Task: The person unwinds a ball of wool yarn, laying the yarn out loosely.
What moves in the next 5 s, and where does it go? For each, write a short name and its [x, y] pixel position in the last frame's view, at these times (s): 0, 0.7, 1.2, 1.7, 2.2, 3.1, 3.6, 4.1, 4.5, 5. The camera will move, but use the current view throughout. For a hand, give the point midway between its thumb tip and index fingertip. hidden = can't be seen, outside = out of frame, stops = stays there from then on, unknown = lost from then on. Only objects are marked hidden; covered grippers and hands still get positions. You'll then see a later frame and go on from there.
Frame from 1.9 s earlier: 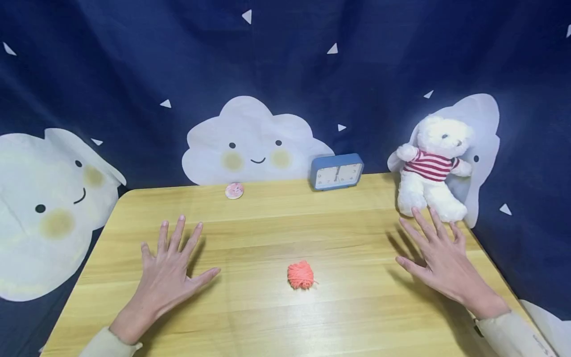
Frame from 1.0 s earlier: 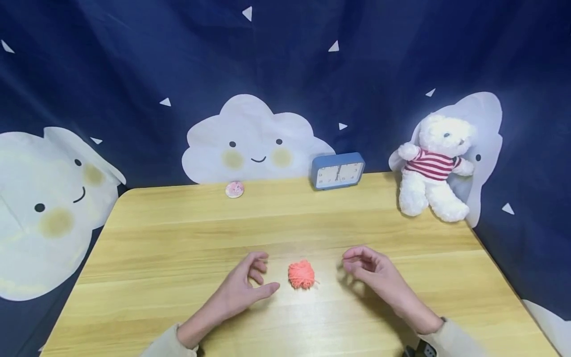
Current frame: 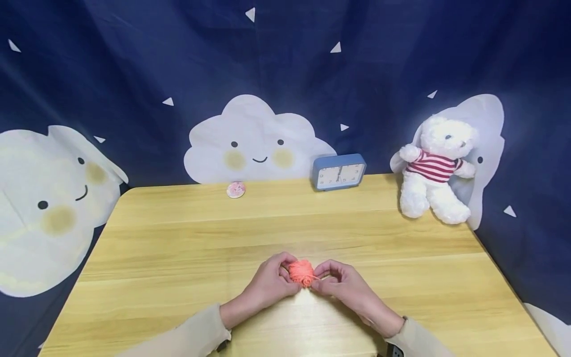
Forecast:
coral-orange ball of wool yarn: [302, 273] [293, 261] [285, 257] [270, 254] [257, 252] [234, 249] [223, 244] [222, 243] [222, 243] [239, 242]
left hand: [298, 279] [293, 265] [285, 263] [272, 262] [260, 258] [237, 257] [226, 247] [221, 246] [226, 245] [243, 244]
right hand: [311, 283] [307, 271] [312, 263] [327, 254] [342, 246] [373, 239] [379, 239] [389, 238] [401, 241] [406, 249]

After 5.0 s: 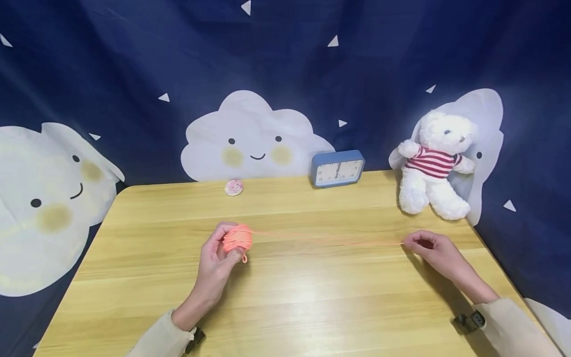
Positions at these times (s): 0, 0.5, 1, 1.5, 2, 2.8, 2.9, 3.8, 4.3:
coral-orange ball of wool yarn: [237, 239] [247, 239] [250, 238] [254, 238] [255, 236] [246, 238] [246, 238] [236, 239] [235, 240]
left hand: [242, 241] [251, 241] [253, 241] [257, 242] [259, 241] [243, 247] [242, 247] [235, 245] [235, 244]
right hand: [406, 245] [405, 251] [397, 246] [310, 244] [277, 245] [309, 235] [316, 234] [370, 227] [389, 232]

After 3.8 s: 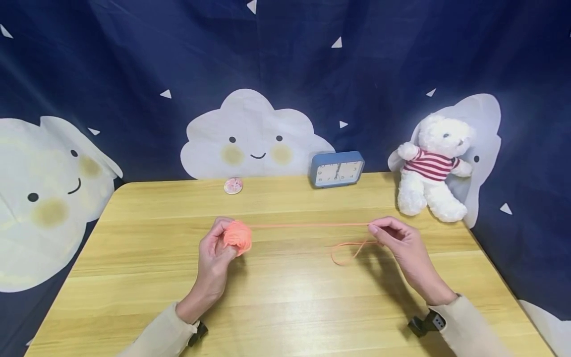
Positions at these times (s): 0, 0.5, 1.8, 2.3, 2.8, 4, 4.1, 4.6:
coral-orange ball of wool yarn: [237, 237] [236, 238] [252, 236] [254, 235] [256, 237] [243, 244] [239, 243] [236, 238]
left hand: [236, 243] [236, 242] [252, 241] [254, 241] [256, 243] [244, 247] [242, 248] [237, 243]
right hand: [370, 228] [388, 233] [393, 248] [374, 237] [299, 240] [316, 247] [323, 250] [345, 244]

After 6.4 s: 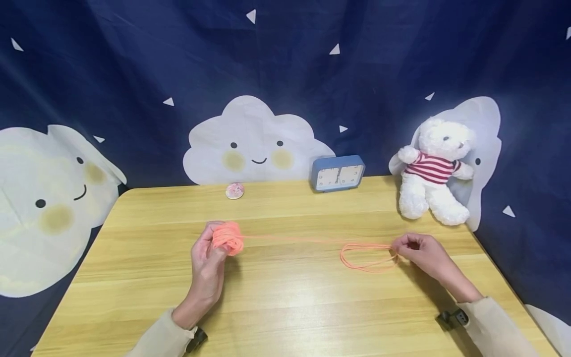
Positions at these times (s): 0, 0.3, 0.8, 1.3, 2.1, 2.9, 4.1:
coral-orange ball of wool yarn: [228, 238] [235, 237] [250, 236] [252, 237] [254, 240] [242, 244] [229, 243]
left hand: [228, 242] [237, 240] [249, 240] [251, 241] [253, 245] [245, 248] [235, 247]
right hand: [393, 250] [393, 255] [394, 246] [338, 244] [295, 261] [328, 244] [387, 227]

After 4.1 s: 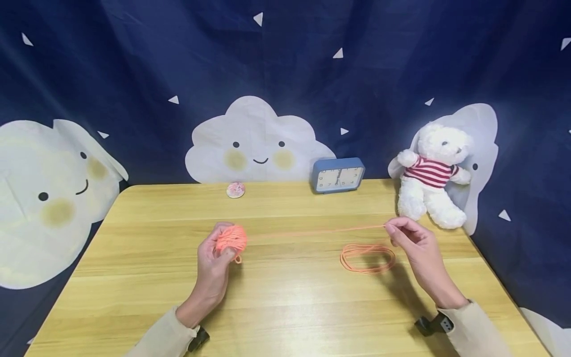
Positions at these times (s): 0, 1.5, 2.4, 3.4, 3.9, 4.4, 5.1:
coral-orange ball of wool yarn: [231, 240] [229, 239] [246, 238] [243, 242] [237, 239] [229, 241] [239, 244]
left hand: [236, 244] [233, 239] [247, 239] [247, 248] [237, 245] [233, 245] [245, 243]
right hand: [387, 227] [391, 253] [353, 243] [309, 251] [345, 244] [377, 245] [391, 237]

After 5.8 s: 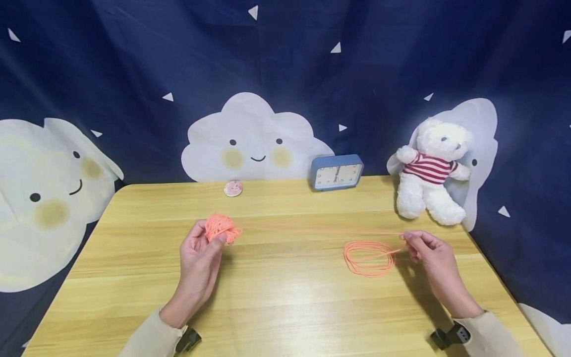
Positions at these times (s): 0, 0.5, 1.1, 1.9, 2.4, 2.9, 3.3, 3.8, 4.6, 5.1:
coral-orange ball of wool yarn: [221, 230] [225, 237] [236, 238] [254, 243] [254, 246] [240, 246] [241, 250] [233, 242] [227, 245] [218, 248]
left hand: [221, 231] [226, 234] [241, 239] [258, 248] [253, 255] [243, 253] [246, 252] [234, 245] [231, 253] [224, 247]
right hand: [402, 237] [397, 251] [391, 243] [291, 249] [299, 252] [337, 237] [359, 233] [386, 225] [419, 215] [425, 221]

